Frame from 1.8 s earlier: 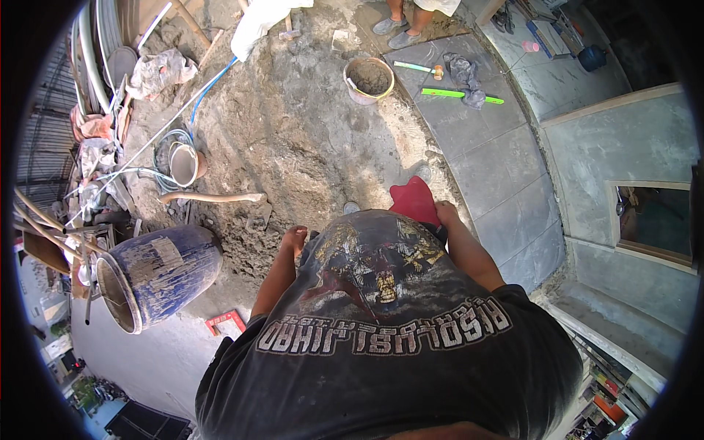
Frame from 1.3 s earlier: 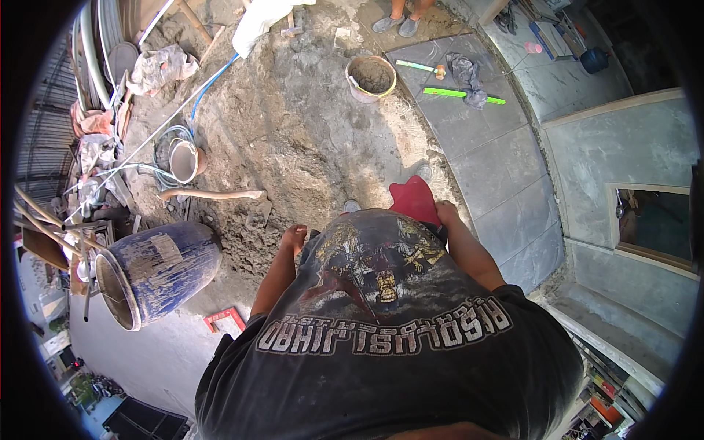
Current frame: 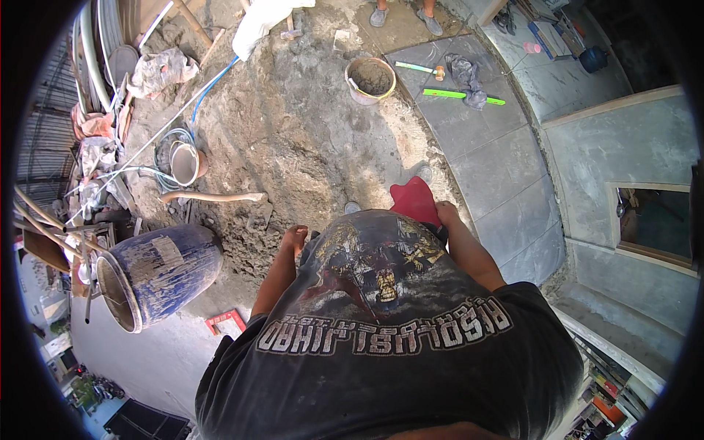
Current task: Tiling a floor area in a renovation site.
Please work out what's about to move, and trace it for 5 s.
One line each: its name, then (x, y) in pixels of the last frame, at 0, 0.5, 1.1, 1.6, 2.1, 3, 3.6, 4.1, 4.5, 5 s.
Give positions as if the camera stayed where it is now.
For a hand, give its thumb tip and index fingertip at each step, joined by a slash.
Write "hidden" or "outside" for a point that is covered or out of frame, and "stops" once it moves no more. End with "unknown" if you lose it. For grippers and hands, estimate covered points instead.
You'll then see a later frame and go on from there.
left hand: (306, 232)/(307, 230) (305, 232)/(306, 230) (305, 233)/(306, 230) (304, 230)/(304, 228) (304, 231)/(305, 229) (305, 232)/(305, 229) (305, 231)/(306, 229) (303, 230)/(303, 227) (293, 223)/(293, 220) (310, 213)/(310, 209)
right hand: (437, 203)/(438, 205) (437, 203)/(438, 205) (437, 203)/(438, 205) (437, 204)/(438, 206) (437, 204)/(437, 207) (437, 203)/(438, 206) (437, 204)/(437, 206) (434, 207)/(434, 208) (432, 212)/(432, 214) (434, 228)/(431, 231)

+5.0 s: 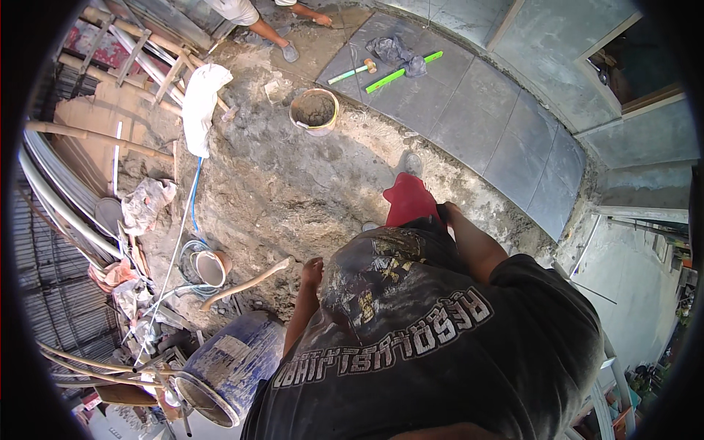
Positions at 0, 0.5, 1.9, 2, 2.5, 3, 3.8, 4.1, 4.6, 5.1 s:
left hand: (322, 261)/(321, 258) (325, 280)/(324, 278) (330, 276)/(330, 274) stops

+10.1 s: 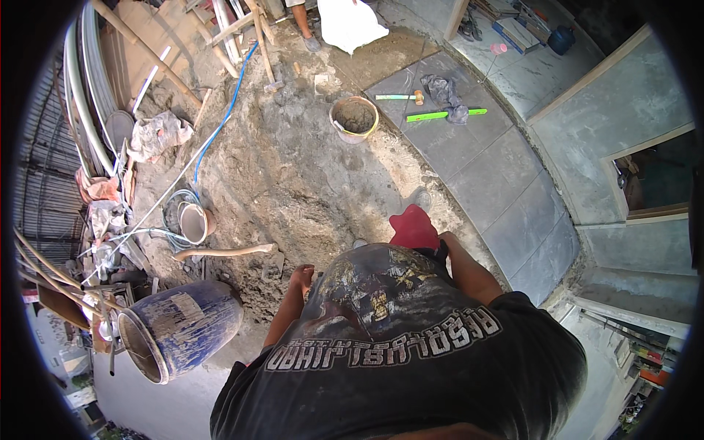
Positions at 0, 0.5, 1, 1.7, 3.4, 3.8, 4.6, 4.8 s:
left hand: (311, 270)/(313, 269) (314, 271)/(314, 270) (313, 272)/(315, 271) (314, 272)/(315, 270) (308, 249)/(309, 247) (303, 270)/(301, 267) (310, 264)/(310, 262) (307, 267)/(307, 265)

